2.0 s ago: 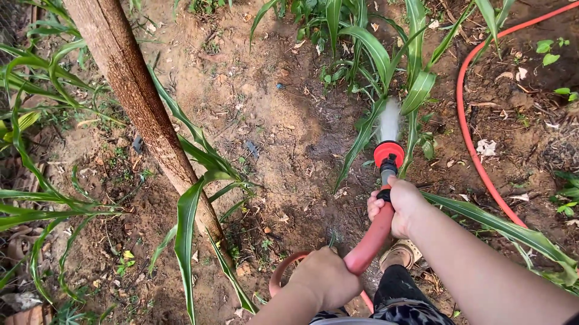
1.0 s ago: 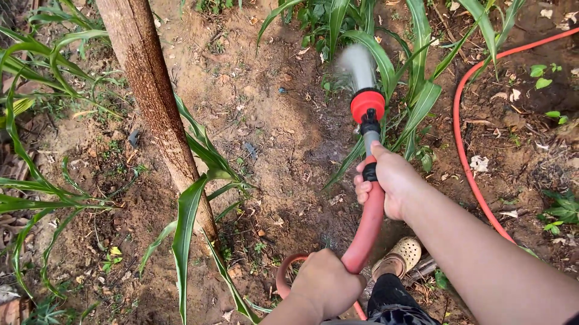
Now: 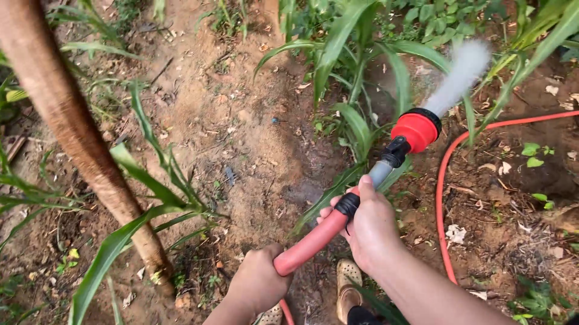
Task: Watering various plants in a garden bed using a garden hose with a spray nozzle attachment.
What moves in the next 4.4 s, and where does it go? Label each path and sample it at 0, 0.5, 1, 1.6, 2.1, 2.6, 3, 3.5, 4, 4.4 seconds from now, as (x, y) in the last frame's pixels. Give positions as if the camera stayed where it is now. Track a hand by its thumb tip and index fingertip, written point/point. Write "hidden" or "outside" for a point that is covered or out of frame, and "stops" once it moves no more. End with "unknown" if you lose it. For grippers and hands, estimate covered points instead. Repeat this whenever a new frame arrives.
red garden hose with spray nozzle: (380, 172) (445, 152) (437, 155) (351, 260) (350, 293) (347, 294) (350, 295) (353, 282) (357, 262) (351, 260)
left hand: (286, 271)/(281, 268) (339, 246)/(341, 247) (333, 245)/(333, 247) (317, 306)/(293, 286) (329, 323)/(308, 300) (322, 317)/(304, 295) (324, 320)/(308, 296) (330, 310)/(311, 291) (350, 301)/(320, 288) (369, 307)/(334, 294)
right hand: (367, 177)/(348, 192) (431, 156)/(417, 168) (422, 159)/(409, 169) (350, 253)/(346, 259) (348, 297)/(346, 299) (345, 298)/(345, 299) (348, 299)/(347, 299) (351, 284)/(350, 288) (350, 255)/(348, 263) (339, 251)/(335, 259)

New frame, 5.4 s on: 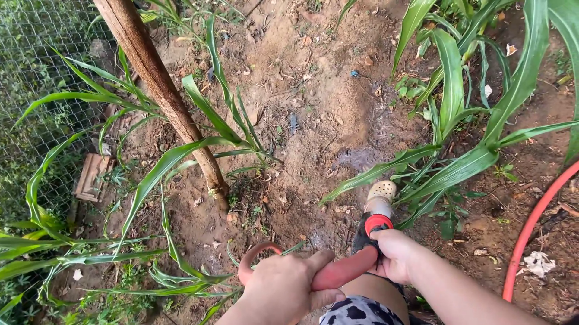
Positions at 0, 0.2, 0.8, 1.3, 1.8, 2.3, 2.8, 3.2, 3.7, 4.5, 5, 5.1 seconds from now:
red garden hose with spray nozzle: (374, 244) (374, 243) (372, 237) (406, 203) (408, 92) (367, 48) (433, 48) (504, 68) (529, 53) (535, 101) (532, 132) (545, 132)
left hand: (347, 299)/(329, 265) (347, 299)/(330, 263) (346, 297)/(325, 265) (357, 281)/(331, 262) (369, 240)/(343, 228) (332, 226)/(326, 227) (401, 257)/(393, 259) (452, 286)/(431, 283) (487, 204)/(477, 261) (513, 204)/(497, 259) (506, 244)/(490, 292) (486, 279)/(466, 311)
right hand: (371, 234)/(366, 241) (372, 233)/(368, 240) (373, 227)/(368, 232) (398, 205)/(397, 206) (382, 112)/(406, 81) (335, 76)/(394, 1) (390, 83)/outside (452, 112)/outside (477, 96)/outside (488, 130)/(573, 56) (497, 152)/(558, 99) (509, 151)/(566, 99)

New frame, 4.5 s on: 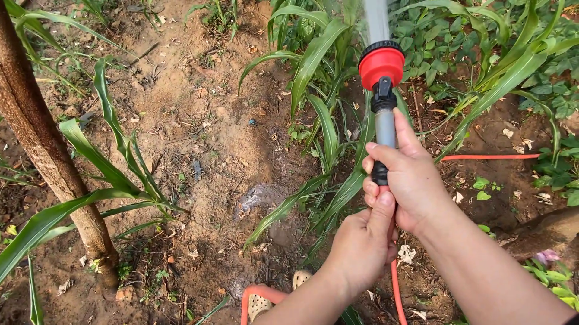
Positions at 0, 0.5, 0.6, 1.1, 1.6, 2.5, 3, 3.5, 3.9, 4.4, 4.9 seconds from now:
red garden hose with spray nozzle: (385, 129) (388, 149) (394, 148) (382, 147) (355, 147) (342, 158) (336, 169) (331, 188) (329, 221) (332, 221) (345, 193)
left hand: (389, 194)/(390, 234) (392, 222)/(392, 260) (388, 251)/(381, 283) (365, 271)/(358, 311) (336, 255)/(327, 300) (332, 238)/(330, 284) (326, 246)/(322, 295) (320, 255)/(309, 317) (320, 271)/(304, 323) (320, 268)/(300, 321) (331, 260)/(312, 316)
right hand: (367, 148)/(395, 105) (373, 164)/(393, 130) (379, 162)/(397, 130) (372, 160)/(376, 145) (346, 159)/(350, 150) (330, 170)/(333, 164) (325, 182)/(326, 175) (320, 199)/(323, 194) (320, 229)/(320, 235) (322, 230)/(322, 234) (331, 206)/(333, 195)

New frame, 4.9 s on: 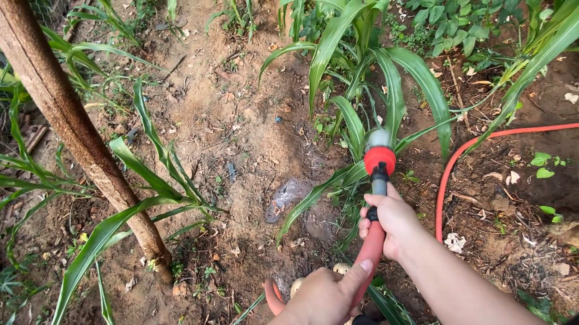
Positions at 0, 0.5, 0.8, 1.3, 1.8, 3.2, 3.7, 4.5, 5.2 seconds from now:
red garden hose with spray nozzle: (379, 187) (499, 162) (538, 162) (553, 153) (556, 147) (445, 76) (461, 85) (390, 123) (227, 123)
left hand: (368, 258)/(354, 314) (413, 253)/(393, 284) (431, 253)/(407, 284) (441, 248)/(414, 279) (447, 243)/(419, 278) (436, 212)/(433, 250) (446, 215)/(444, 252) (390, 236)/(381, 263) (288, 264)/(279, 268)
right hand: (366, 200)/(367, 189) (462, 169)/(522, 138) (496, 167)/outside (508, 159)/outside (511, 152)/outside (424, 105)/(461, 33) (441, 112)/(479, 50) (370, 139)/(386, 104) (227, 144)/(225, 129)

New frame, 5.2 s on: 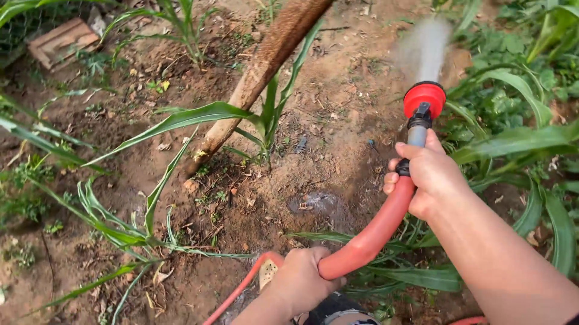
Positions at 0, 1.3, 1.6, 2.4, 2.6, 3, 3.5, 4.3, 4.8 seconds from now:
red garden hose with spray nozzle: (417, 137) (325, 219) (346, 228) (340, 245) (348, 248) (385, 238) (399, 239) (399, 257) (408, 256)
left hand: (342, 283)/(330, 277) outside outside outside outside outside outside outside outside
right hand: (394, 151)/(408, 140) (319, 225)/(328, 220) (335, 237)/(344, 228) (335, 244)/(342, 247) (344, 250)/(349, 250) (375, 242)/(380, 243) (369, 229)/(380, 236) (375, 247)/(385, 249) (386, 249)/(393, 250)

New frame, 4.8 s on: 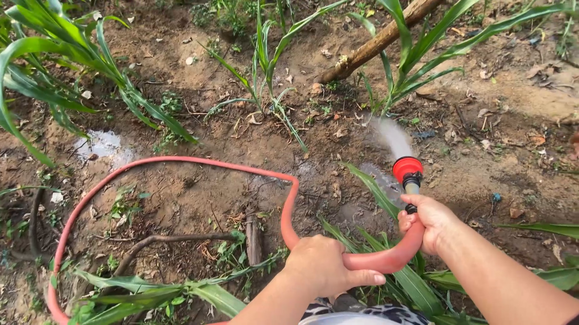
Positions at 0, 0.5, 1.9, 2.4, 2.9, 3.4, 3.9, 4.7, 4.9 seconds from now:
red garden hose with spray nozzle: (412, 190) (407, 193) (403, 193) (399, 191) (396, 188) stops
left hand: (384, 280)/(334, 276) (377, 286)/(329, 281) (368, 288)/(323, 285) (367, 287)/(321, 284) (367, 286)/(322, 290) stops
right hand: (400, 200)/(405, 208) (397, 202)/(402, 211) (393, 200)/(399, 208) (390, 198)/(395, 208) (388, 195)/(394, 203) stops

